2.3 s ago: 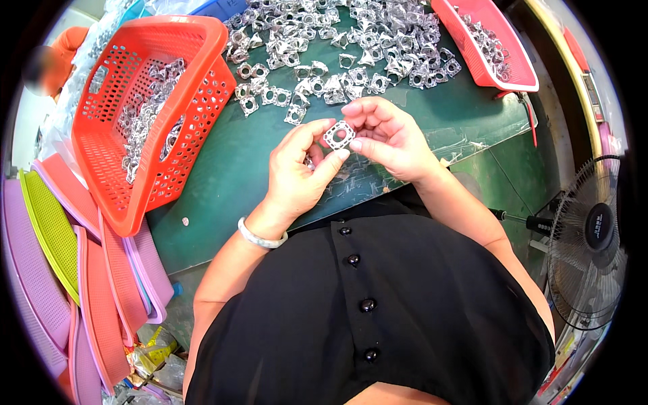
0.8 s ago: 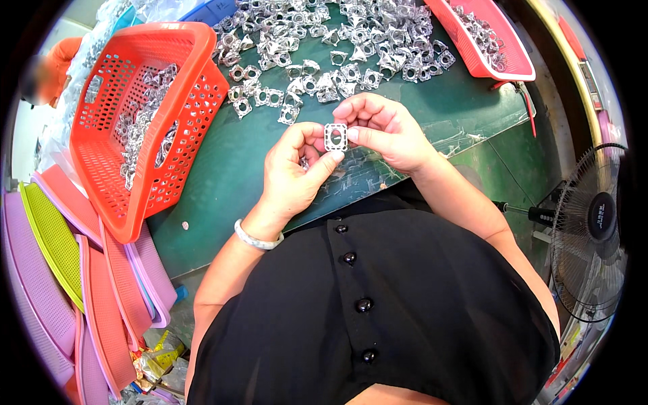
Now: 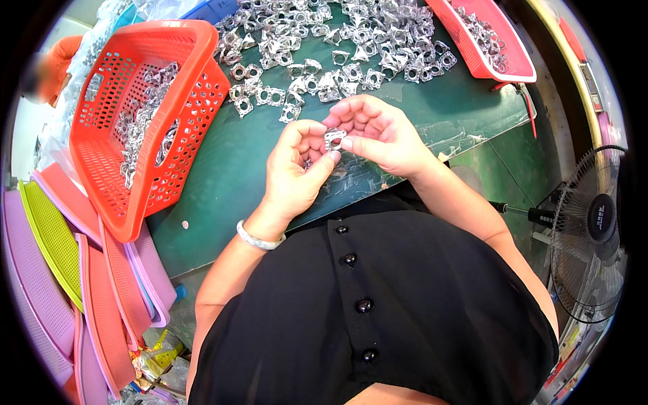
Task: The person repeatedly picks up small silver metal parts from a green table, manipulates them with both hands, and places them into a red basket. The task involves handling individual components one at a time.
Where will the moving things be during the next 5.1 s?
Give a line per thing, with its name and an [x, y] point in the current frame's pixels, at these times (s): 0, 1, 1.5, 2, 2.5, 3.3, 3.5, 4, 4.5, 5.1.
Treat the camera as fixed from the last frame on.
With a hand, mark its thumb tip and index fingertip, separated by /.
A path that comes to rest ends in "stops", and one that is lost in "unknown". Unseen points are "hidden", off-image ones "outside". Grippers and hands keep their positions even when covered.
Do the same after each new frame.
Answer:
silver square metal ring setting: [335, 140] [114, 92] hidden hidden hidden hidden hidden hidden hidden hidden
silver square metal ring setting: [349, 89] [353, 89] [347, 102] [328, 120] [325, 122] [324, 125] [323, 125] [322, 128] [335, 137] [476, 32]
left hand: [339, 153]/[327, 128] [126, 84]/[102, 77] [291, 132]/[287, 112] [326, 138]/[323, 111] [316, 135]/[323, 113] [317, 136]/[321, 110] [322, 139]/[324, 111] [323, 137]/[330, 120] [337, 148]/[339, 129] [333, 157]/[333, 136]
right hand: [344, 142]/[333, 113] [366, 93]/[359, 75] [356, 104]/[353, 94] [346, 117]/[337, 109] [346, 121]/[335, 115] [345, 123]/[337, 121] [345, 123]/[338, 122] [341, 129]/[337, 128] [348, 141]/[341, 131] [473, 39]/[475, 26]

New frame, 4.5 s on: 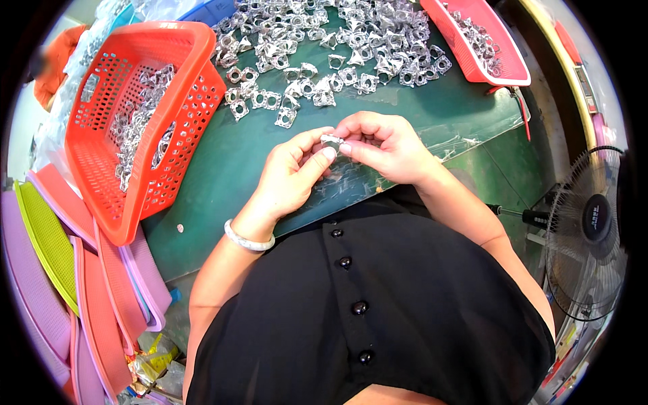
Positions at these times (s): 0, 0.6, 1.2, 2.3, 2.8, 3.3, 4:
silver square metal ring setting: [331, 141] [472, 36] hidden hidden hidden hidden hidden
silver square metal ring setting: [367, 84] [367, 84] [370, 83] [317, 141] stops
left hand: [332, 152]/[334, 133] [329, 161]/[328, 140] [326, 162]/[328, 142] [326, 151]/[320, 127] [313, 154]/[314, 128] [313, 157]/[311, 119] [325, 164]/[314, 126]
right hand: [344, 145]/[337, 135] [468, 44]/[471, 31] [377, 89]/[377, 81] [333, 146]/[323, 141] [328, 158]/[317, 139] [333, 158]/[320, 141] [335, 157]/[323, 136]

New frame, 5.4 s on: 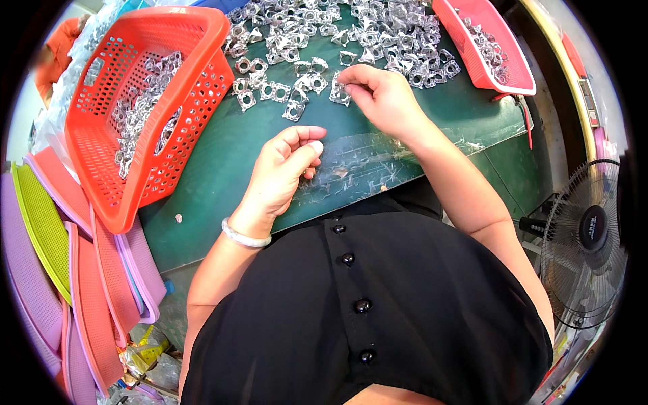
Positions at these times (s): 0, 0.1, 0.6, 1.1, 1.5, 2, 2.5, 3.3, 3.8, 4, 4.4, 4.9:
silver square metal ring setting: hidden hidden hidden [298, 155] [296, 156] [302, 171] [303, 174] [293, 163] [306, 162] [306, 159] [302, 158] [298, 154]
tangled pair of silver ring settings: [340, 90] [340, 91] [327, 125] [327, 129] [327, 138] [326, 140] [327, 141] [334, 144] [336, 145] [336, 145] [337, 141] [335, 140]
left hand: [320, 144]/[324, 134] [319, 141]/[323, 132] [329, 141]/[326, 136] [327, 145]/[321, 145] [325, 147]/[320, 151] [311, 137]/[322, 156] [305, 134]/[323, 157] [323, 155]/[323, 151] [343, 163]/[324, 142] [344, 158]/[324, 141] [333, 156]/[327, 136] [326, 154]/[332, 127]
right hand: [349, 90]/[343, 80] [350, 90]/[344, 80] [345, 123]/[339, 113] [347, 123]/[344, 114] [342, 128]/[332, 120] [341, 133]/[331, 125] [340, 132]/[332, 130] [347, 138]/[343, 131] [353, 139]/[350, 135] [352, 140]/[349, 136] [348, 140]/[347, 126] [348, 146]/[351, 134]

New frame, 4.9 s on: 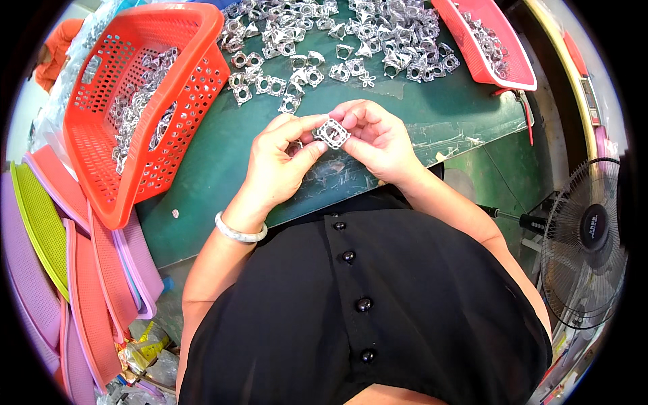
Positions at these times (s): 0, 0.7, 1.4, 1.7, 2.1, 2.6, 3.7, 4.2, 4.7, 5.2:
tangled pair of silver ring settings: [330, 134] [330, 134] [327, 131] [325, 131] [325, 129] [327, 132] [329, 127] [323, 121] stops
left hand: [322, 147]/[327, 120] [318, 148]/[322, 122] [322, 144]/[316, 119] [317, 140]/[315, 127] [313, 133]/[313, 125] [315, 135]/[314, 131] [323, 117]/[307, 133] [322, 103]/[309, 125] [319, 95]/[316, 119] [317, 96]/[316, 116]
right hand: [344, 140]/[347, 128] [344, 150]/[348, 130] [345, 146]/[349, 127] [344, 144]/[348, 126] [344, 142]/[350, 123] [339, 145]/[334, 121] [340, 132]/[331, 122] [335, 133]/[324, 110] [341, 127]/[325, 106] [338, 122]/[324, 109]

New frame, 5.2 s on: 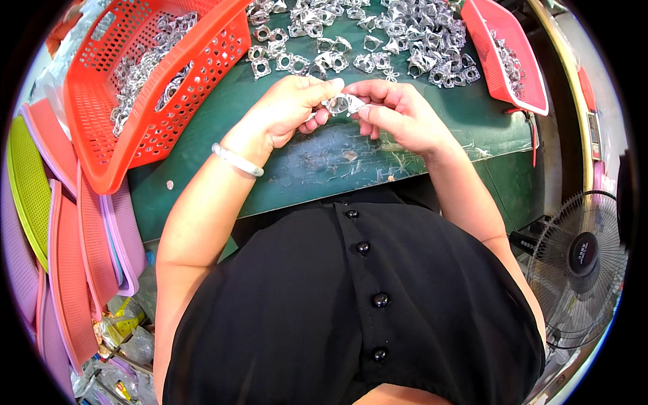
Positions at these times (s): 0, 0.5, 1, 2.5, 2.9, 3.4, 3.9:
left hand: [341, 82]/[336, 102] [342, 88]/[337, 106] [342, 93]/[342, 106] [349, 108]/[352, 99] [348, 116]/[350, 102] [344, 115]/[350, 104] [342, 109]/[353, 91]
right hand: [360, 111]/[345, 96] [358, 103]/[343, 96] [361, 93]/[346, 95] [367, 106]/[348, 97] [364, 111]/[348, 91] [363, 117]/[348, 100] [356, 131]/[354, 108]

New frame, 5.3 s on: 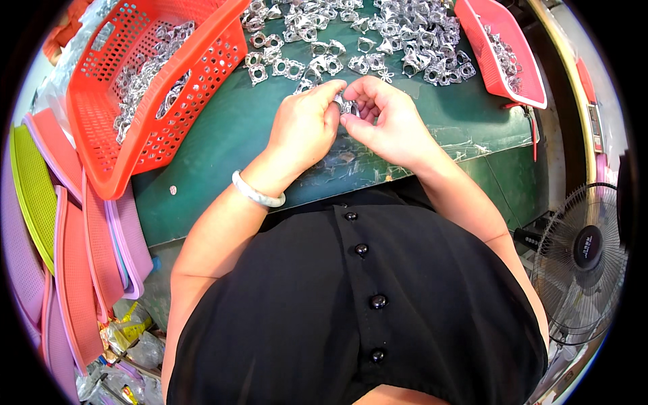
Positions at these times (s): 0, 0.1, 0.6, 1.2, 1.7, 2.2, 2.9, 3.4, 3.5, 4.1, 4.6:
left hand: [331, 104]/[344, 85] [334, 107]/[343, 88] [331, 105]/[350, 82] [336, 106]/[346, 87] [331, 106]/[351, 78] [330, 95]/[343, 77] [337, 88]/[347, 87] [343, 111]/[347, 96] [345, 113]/[349, 99] [344, 97]/[343, 98] [340, 112]/[340, 111]
right hand: [346, 120]/[348, 101] [346, 121]/[350, 102] [349, 119]/[352, 102] [351, 118]/[352, 97] [345, 112]/[345, 102] [351, 87]/[348, 94] [364, 89]/[356, 96] [369, 87]/[359, 100] [370, 88]/[360, 101] [358, 109]/[339, 102] [356, 113]/[335, 98]

